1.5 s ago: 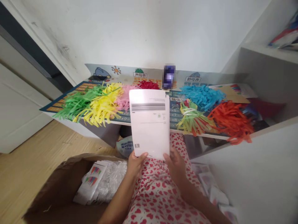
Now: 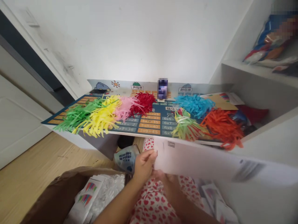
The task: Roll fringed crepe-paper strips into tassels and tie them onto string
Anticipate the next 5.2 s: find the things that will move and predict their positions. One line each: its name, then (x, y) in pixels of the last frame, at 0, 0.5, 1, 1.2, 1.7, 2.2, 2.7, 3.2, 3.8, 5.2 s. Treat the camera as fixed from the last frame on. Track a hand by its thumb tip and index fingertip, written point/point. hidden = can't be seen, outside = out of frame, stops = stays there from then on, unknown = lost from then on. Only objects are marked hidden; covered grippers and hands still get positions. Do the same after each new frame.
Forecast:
white printed packaging card: (210, 162) (163, 169) (168, 162) (168, 159) (169, 155) (174, 163) (180, 166) (178, 166) (173, 161) (170, 161)
left hand: (155, 151)/(156, 158) (157, 144)/(158, 148) (161, 146)/(155, 150) (162, 145)/(158, 149) (162, 142)/(157, 148) (170, 150)/(164, 154) (175, 153)/(179, 156) (176, 154)/(178, 155) (171, 152)/(167, 151) (160, 158)/(157, 156)
right hand: (159, 172)/(152, 179) (162, 146)/(160, 142) (169, 147)/(170, 150) (170, 147)/(171, 150) (179, 141)/(178, 151) (179, 151)/(171, 156) (179, 157)/(173, 157) (178, 156)/(175, 160) (190, 148)/(188, 154) (191, 149)/(187, 150)

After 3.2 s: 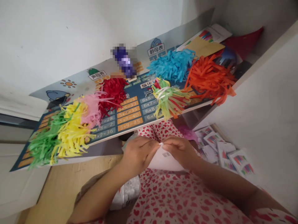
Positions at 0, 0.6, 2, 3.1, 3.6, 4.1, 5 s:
white printed packaging card: (165, 161) (159, 154) (157, 155) (154, 160) (155, 159) (158, 157) (157, 156)
left hand: (158, 149)/(161, 146) (148, 153)/(147, 150) (142, 161)/(137, 161) (132, 152)/(141, 152) (134, 152)/(141, 147) (131, 148)/(138, 144) (137, 145)/(140, 141)
right hand: (162, 147)/(161, 151) (175, 130)/(176, 134) (177, 130)/(174, 129) (167, 136)/(171, 139) (170, 135)/(172, 137) (174, 135)/(172, 137) (169, 135)/(168, 136)

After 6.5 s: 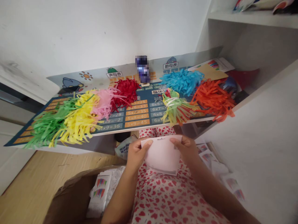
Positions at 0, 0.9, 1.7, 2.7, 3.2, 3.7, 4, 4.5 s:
white printed packaging card: (163, 155) (162, 156) (165, 158) (156, 165) (156, 164) (157, 166) (159, 165) (161, 156)
left hand: (150, 140)/(151, 140) (155, 142)/(155, 141) (158, 145)/(156, 150) (147, 148)/(152, 150) (148, 150)/(153, 149) (147, 150)/(154, 150) (149, 149)/(153, 149) (145, 145)/(146, 143)

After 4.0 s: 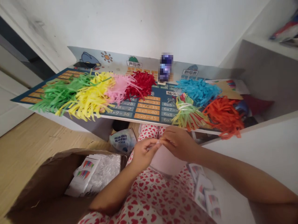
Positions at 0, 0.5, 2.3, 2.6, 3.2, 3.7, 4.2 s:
white printed packaging card: (167, 161) (167, 154) hidden (154, 143) (161, 154) (169, 168) (163, 166)
brown paper sheets: hidden hidden hidden hidden (230, 67) (196, 104) (172, 145)
left hand: (160, 144)/(162, 144) (155, 138)/(155, 137) unknown
right hand: (161, 139)/(164, 144) (176, 139)/(179, 144) unknown

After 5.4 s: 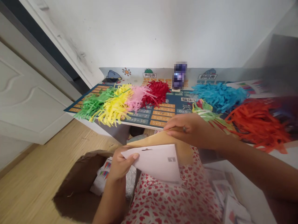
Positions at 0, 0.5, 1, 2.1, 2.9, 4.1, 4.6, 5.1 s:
white printed packaging card: (157, 162) (161, 164) (159, 158) (166, 145) (167, 145) (171, 142) (169, 143) (166, 145)
brown paper sheets: (165, 141) (170, 137) (169, 126) (172, 120) (173, 120) hidden (170, 115) (169, 115)
left hand: (137, 154)/(137, 156) (142, 150)/(143, 148) (143, 144)/(144, 142) (157, 144)/(156, 151) (157, 147)/(158, 150) unknown
right hand: (167, 131)/(164, 132) (171, 133)/(170, 135) (197, 120)/(196, 122) (170, 139)/(174, 137) (169, 140)/(174, 137) (208, 144)/(193, 160) (195, 148)/(186, 160) (176, 174)/(176, 160)

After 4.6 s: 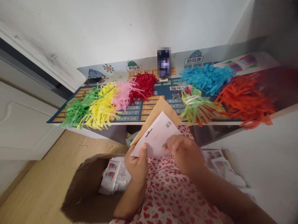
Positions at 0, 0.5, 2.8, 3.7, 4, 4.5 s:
white printed packaging card: (158, 138) (157, 140) (157, 117) (160, 110) (161, 107) (164, 106)
brown paper sheets: (160, 107) (159, 107) (240, 87) stops
multicolored tassel bundle: (198, 106) (198, 106) (198, 106) (184, 130) (188, 134) (188, 134)
left hand: (144, 143)/(145, 147) (137, 141)/(138, 140) (115, 107)/(116, 102) unknown
right hand: (182, 139)/(175, 153) (170, 166)/(168, 153) (168, 118)/(167, 115) (189, 134)/(180, 122) (186, 140)/(179, 133) (187, 125)/(182, 120)

